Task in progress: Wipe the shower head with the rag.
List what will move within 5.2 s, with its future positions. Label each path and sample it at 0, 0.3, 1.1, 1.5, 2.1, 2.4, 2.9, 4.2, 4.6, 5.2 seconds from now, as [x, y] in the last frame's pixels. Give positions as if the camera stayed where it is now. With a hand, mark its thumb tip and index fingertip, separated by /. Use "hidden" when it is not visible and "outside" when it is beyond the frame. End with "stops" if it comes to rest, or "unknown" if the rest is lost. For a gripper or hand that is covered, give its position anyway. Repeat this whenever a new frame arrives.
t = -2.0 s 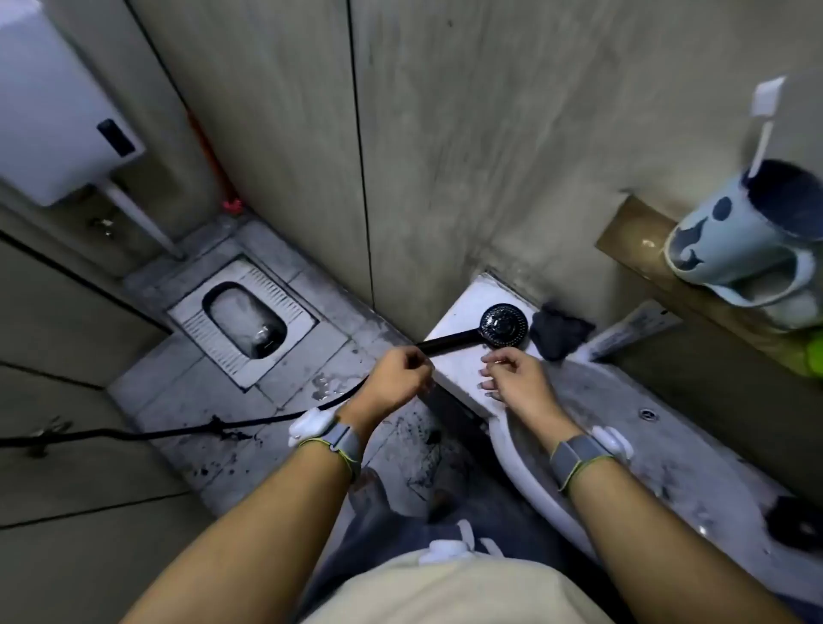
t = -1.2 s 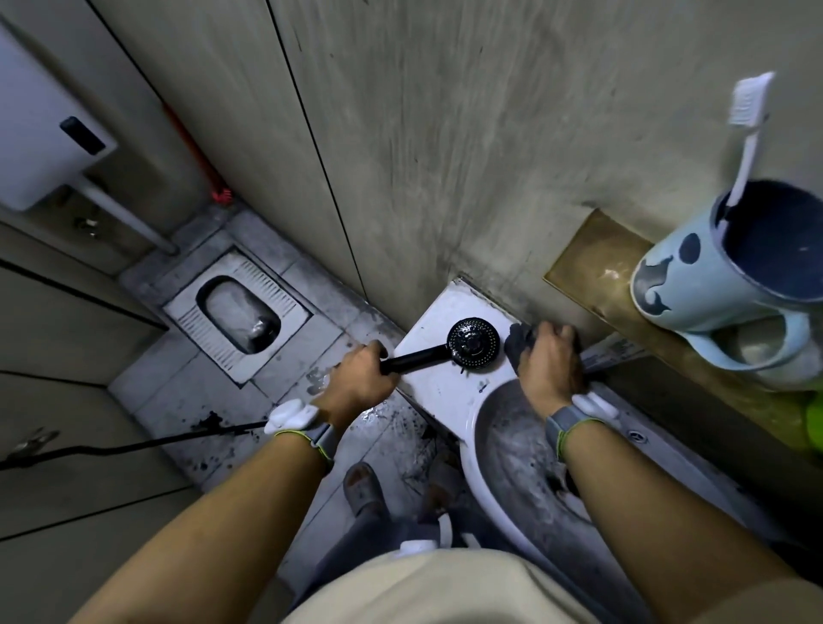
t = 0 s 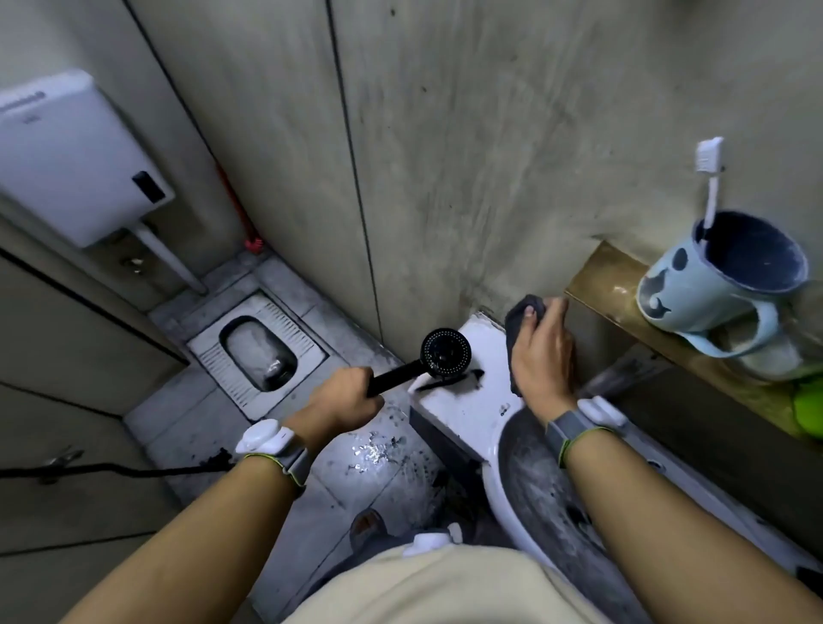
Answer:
black handheld shower head: [423, 364] [363, 368] [285, 398] [298, 395] [283, 395] [297, 388] [301, 388] [294, 374] [281, 376] [294, 382]
dark gray rag: [519, 328] [419, 326] [314, 373] [333, 364] [329, 363] [340, 366] [341, 352] [320, 362] [313, 358] [332, 367]
left hand: [376, 396]/[364, 394] [319, 410]/[308, 411] [282, 416]/[269, 419] [284, 413]/[270, 414] [268, 416]/[246, 419] [273, 406]/[261, 409] [276, 406]/[263, 407] [268, 385]/[244, 386] [257, 387]/[229, 389] [255, 406]/[234, 409]
right hand: [531, 308]/[538, 313] [440, 287]/[448, 288] [334, 351]/[340, 326] [328, 344]/[370, 324] [324, 367]/[352, 316] [339, 371]/[368, 318] [328, 350]/[373, 327] [319, 383]/[351, 330] [316, 382]/[341, 315] [348, 349]/[337, 320]

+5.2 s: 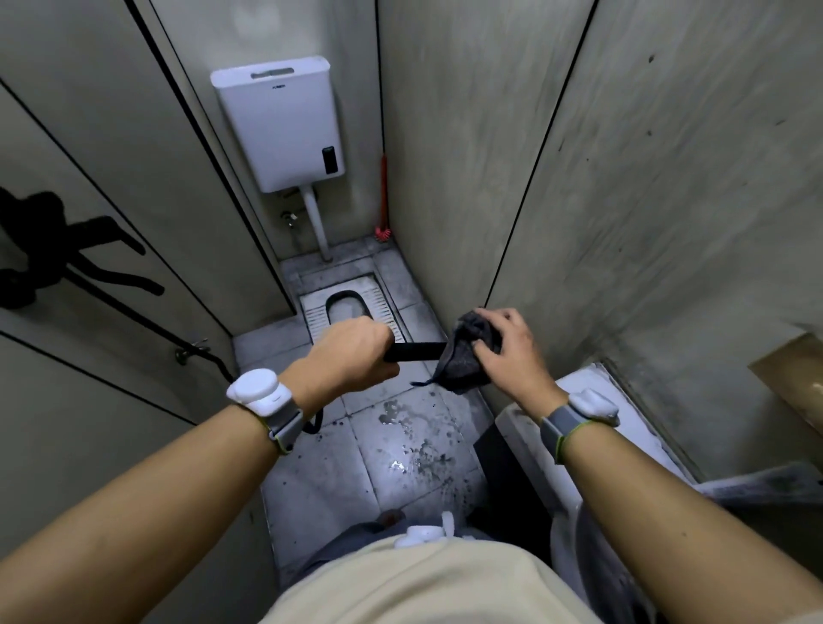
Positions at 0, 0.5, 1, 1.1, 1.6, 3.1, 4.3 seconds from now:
black handheld shower head: [431, 351] [440, 366] [422, 376] [416, 383] [461, 386] [451, 342] [477, 366]
dark gray rag: [463, 352] [491, 346] [449, 362] [443, 372] [485, 329] [470, 345] [482, 336]
left hand: [385, 360]/[370, 354] [393, 385]/[376, 378] [396, 394]/[382, 387] [393, 398]/[383, 389] [397, 406]/[385, 403] [436, 352]/[425, 395] [460, 370]/[445, 411]
right hand: [479, 342]/[476, 314] [520, 321]/[519, 327] [460, 368]/[449, 350] [448, 381]/[444, 365] [492, 329]/[496, 338] [492, 330]/[486, 336] [493, 355]/[481, 321]

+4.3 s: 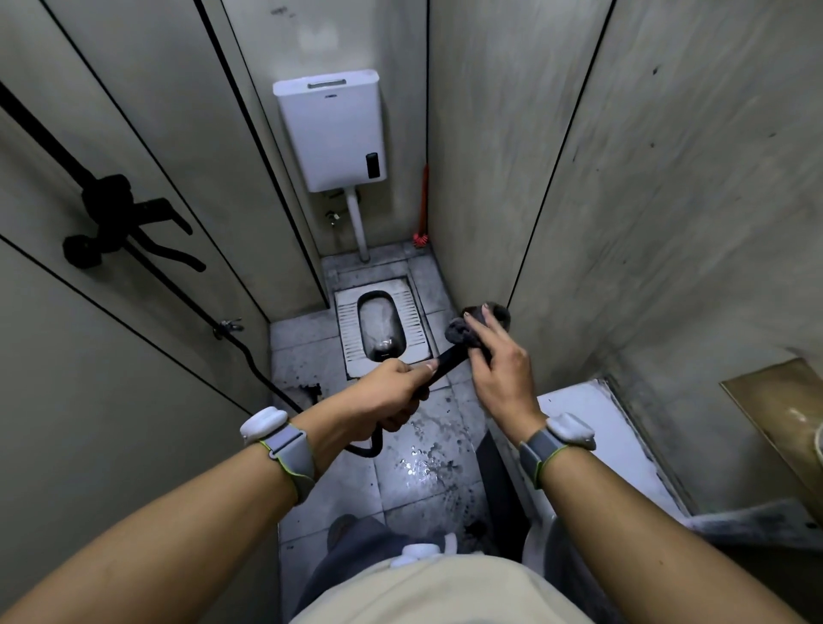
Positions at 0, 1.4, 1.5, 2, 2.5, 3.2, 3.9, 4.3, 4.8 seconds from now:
black handheld shower head: [453, 356] [443, 327] [446, 330] [446, 348] [437, 337] [440, 332] [436, 321] [401, 336] [447, 322]
dark gray rag: [465, 331] [489, 312] [485, 300] [472, 310] [469, 295] [481, 322] [468, 300] [475, 322] [478, 298]
left hand: [437, 359]/[417, 394] [419, 335]/[413, 375] [421, 338]/[415, 378] [428, 353]/[408, 389] [412, 360]/[399, 360] [396, 359]/[379, 364] [396, 340]/[374, 337] [403, 343]/[394, 337] [419, 348]/[398, 357]
right hand: [474, 350]/[466, 316] [499, 305]/[494, 306] [488, 301]/[486, 292] [469, 305]/[492, 293] [456, 287]/[493, 301] [489, 306]/[489, 289] [478, 298]/[478, 294] [413, 339]/[416, 305] [496, 317]/[494, 292]

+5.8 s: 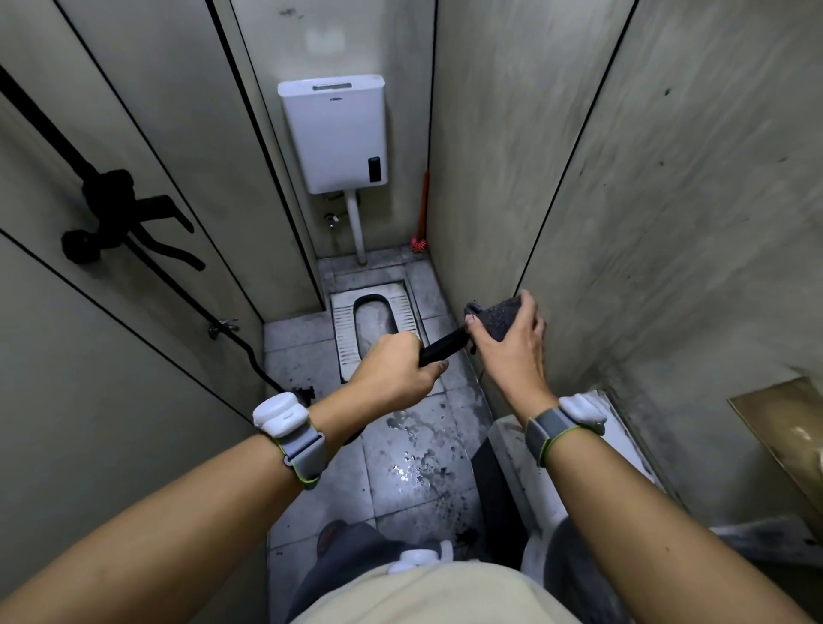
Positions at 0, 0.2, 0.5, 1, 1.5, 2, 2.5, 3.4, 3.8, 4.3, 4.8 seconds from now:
black handheld shower head: [453, 342] [457, 347] [457, 343] [447, 349] [454, 351] [456, 351] [460, 344] [462, 353] [467, 358] [461, 358] [477, 387]
dark gray rag: [496, 318] [505, 320] [504, 317] [489, 319] [504, 315] [501, 318] [509, 323] [538, 338] [540, 329] [535, 328] [528, 324]
left hand: [442, 358]/[418, 372] [447, 363]/[423, 374] [443, 359]/[416, 375] [436, 365]/[408, 380] [443, 367]/[416, 382] [444, 367]/[416, 383] [444, 367]/[420, 380] [433, 378]/[405, 394] [436, 385]/[406, 394] [429, 392]/[407, 400] [434, 402]/[423, 422]
right hand: [469, 318]/[521, 293] [474, 317]/[524, 301] [486, 305]/[514, 305] [459, 322]/[499, 311] [496, 306]/[506, 312] [481, 313]/[503, 306] [489, 314]/[502, 306] [546, 318]/[548, 314] [547, 296]/[549, 307] [560, 287]/[551, 320] [537, 299]/[542, 324]

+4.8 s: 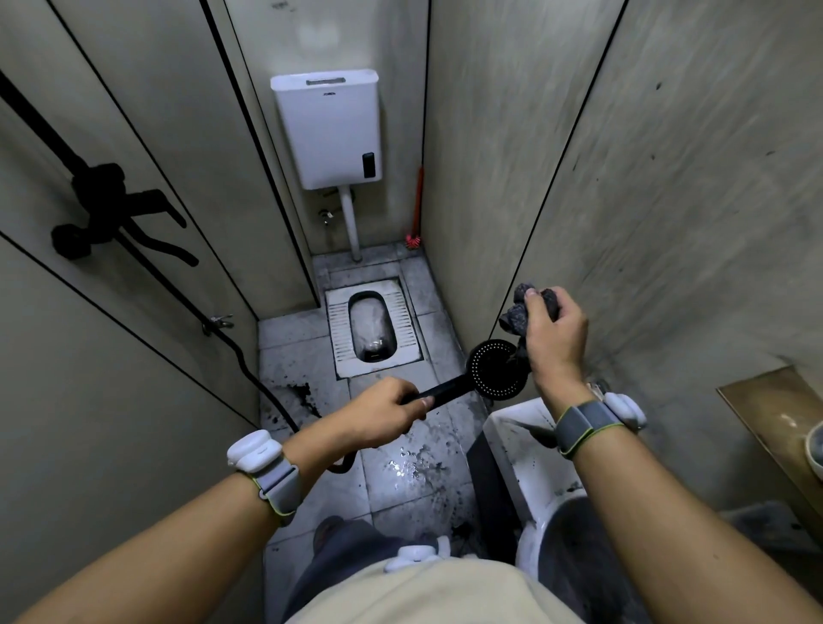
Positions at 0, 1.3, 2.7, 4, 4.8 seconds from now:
black handheld shower head: [472, 380] [526, 461] [524, 429] [465, 376] [460, 365]
dark gray rag: [522, 316] [624, 455] [552, 415] [494, 367] [492, 360]
left hand: [430, 395]/[418, 414] [489, 455]/[460, 468] [493, 441]/[485, 425] [445, 397]/[424, 391] [423, 383]/[417, 390]
right hand: [531, 291]/[536, 316] [634, 424]/[632, 432] [561, 399]/[573, 426] [506, 350]/[506, 347] [506, 330]/[513, 358]

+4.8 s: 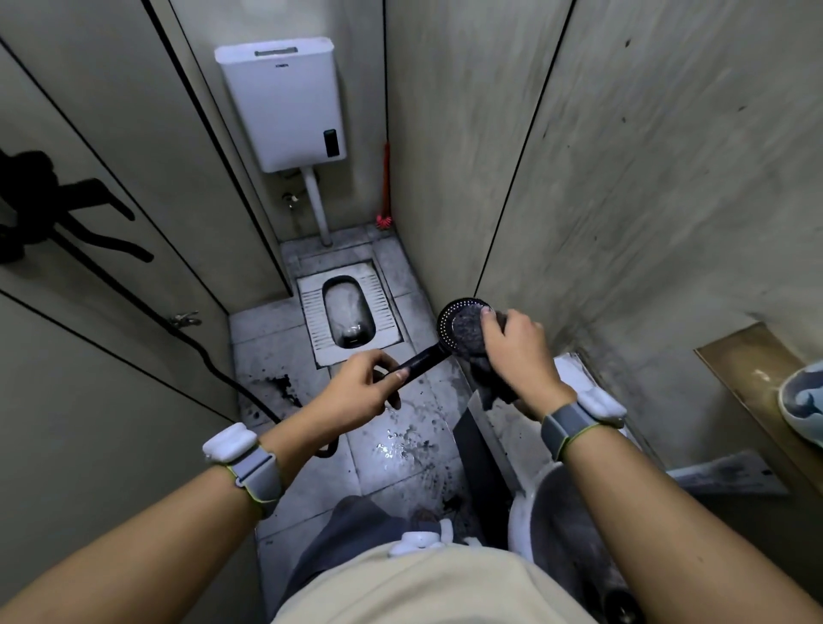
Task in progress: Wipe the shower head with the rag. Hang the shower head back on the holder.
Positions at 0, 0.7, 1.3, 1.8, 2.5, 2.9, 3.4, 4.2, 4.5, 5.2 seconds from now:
black handheld shower head: [442, 346] [453, 333] [464, 353] [467, 355] [440, 353] [465, 351] [495, 362] [432, 315] [335, 235] outside
dark gray rag: [475, 338] [484, 334] [497, 320] [498, 321] [466, 346] [498, 324] [586, 363] [606, 411] [606, 411] hidden
left hand: [406, 368]/[401, 376] [414, 345]/[428, 381] [445, 366]/[432, 395] [447, 367]/[428, 396] [436, 368]/[424, 386] [442, 371]/[432, 392] [468, 380]/[459, 403] [409, 344]/[393, 339] [298, 280]/[291, 268] outside
right hand: [487, 307]/[495, 334] [487, 317]/[493, 306] [488, 330]/[492, 311] [497, 327]/[498, 313] [470, 368]/[456, 339] [498, 339]/[488, 316] [593, 381]/[590, 367] [474, 362]/[470, 366] [346, 323]/[338, 327] outside

